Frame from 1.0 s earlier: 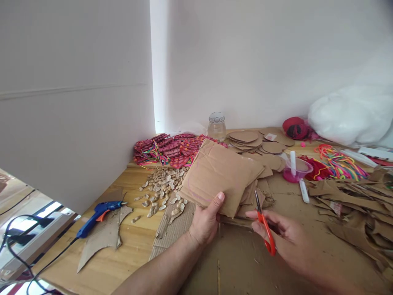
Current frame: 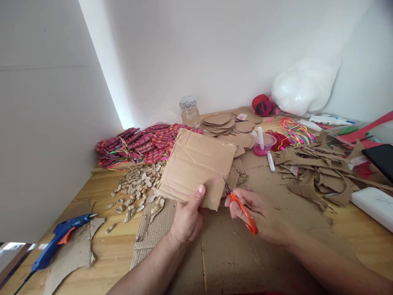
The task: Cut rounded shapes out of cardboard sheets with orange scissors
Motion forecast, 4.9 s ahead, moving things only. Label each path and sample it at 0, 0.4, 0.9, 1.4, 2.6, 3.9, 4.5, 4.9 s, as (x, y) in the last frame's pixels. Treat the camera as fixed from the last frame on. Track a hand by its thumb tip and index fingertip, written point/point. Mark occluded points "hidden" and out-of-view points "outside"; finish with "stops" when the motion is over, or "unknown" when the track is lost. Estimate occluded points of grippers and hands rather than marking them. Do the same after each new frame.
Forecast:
square cardboard sheet with pink circle: (197, 168) (198, 168) (199, 169) (210, 161) (216, 162) (222, 151) (209, 164) (222, 170)
orange scissors: (238, 207) (238, 209) (236, 211) (252, 188) (257, 184) (262, 181) (284, 168) (268, 178)
left hand: (203, 185)/(194, 172) (202, 185)/(198, 175) (186, 177)/(189, 172) (187, 176)/(187, 169) (164, 168)/(188, 165) unknown

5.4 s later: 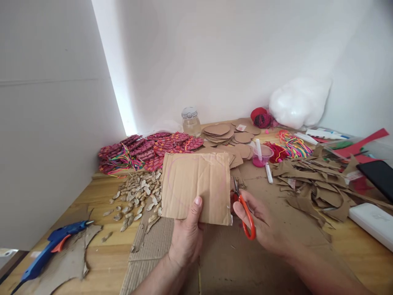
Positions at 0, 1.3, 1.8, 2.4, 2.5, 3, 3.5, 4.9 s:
square cardboard sheet with pink circle: (196, 187) (194, 186) (195, 186) (196, 187) (198, 190) (197, 190) (199, 195) hidden
orange scissors: (244, 211) (243, 216) (243, 218) (243, 218) (245, 218) (246, 216) (248, 220) (254, 218)
left hand: (197, 196)/(183, 182) (196, 197)/(184, 183) (199, 199)/(196, 191) (206, 205)/(199, 195) (207, 206)/(203, 200) (209, 207)/(206, 205) (215, 213)/(215, 223) unknown
right hand: (232, 204)/(239, 213) (231, 209)/(234, 224) (231, 207)/(236, 224) (231, 207)/(238, 227) (232, 207)/(238, 227) (230, 207)/(239, 223) (230, 208)/(238, 223) (233, 206)/(246, 222)

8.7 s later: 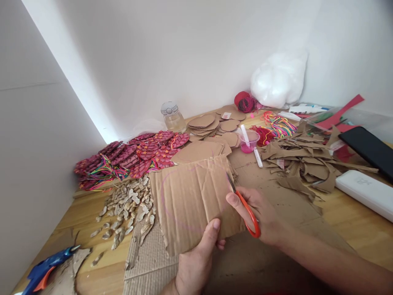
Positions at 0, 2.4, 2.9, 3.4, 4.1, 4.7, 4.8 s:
orange scissors: (244, 207) (248, 202) (244, 203) (251, 205) (250, 205) (253, 204) (253, 204)
right hand: (223, 198)/(241, 211) (227, 194)/(241, 207) (224, 199)/(238, 208) (230, 196)/(242, 211) (229, 200)/(243, 210) (233, 195)/(248, 211) (234, 196)/(247, 211)

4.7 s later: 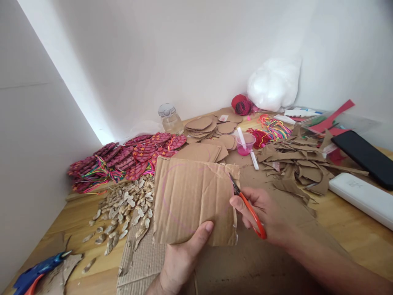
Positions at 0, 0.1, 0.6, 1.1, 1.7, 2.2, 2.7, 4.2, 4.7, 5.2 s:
left hand: (206, 221)/(197, 210) (206, 221)/(197, 210) (206, 219)/(198, 208) (207, 221)/(192, 205) (206, 219)/(190, 201) (198, 212)/(185, 193) (204, 215)/(190, 198) stops

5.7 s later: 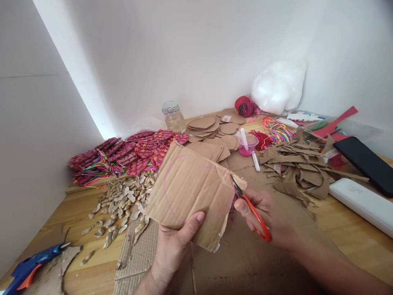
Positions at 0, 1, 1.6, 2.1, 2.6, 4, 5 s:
square cardboard sheet with pink circle: (192, 194) (190, 193) (190, 192) (187, 187) stops
left hand: (200, 210)/(190, 194) (198, 212)/(186, 192) (195, 212)/(187, 192) (190, 205)/(182, 186) (193, 205)/(182, 187) (193, 205)/(183, 186) (189, 205)/(183, 186)
right hand: (234, 198)/(246, 216) (233, 199)/(249, 218) (234, 201)/(249, 219) (231, 204)/(247, 219) (231, 201)/(248, 222) (230, 204)/(251, 222) (230, 209)/(250, 222)

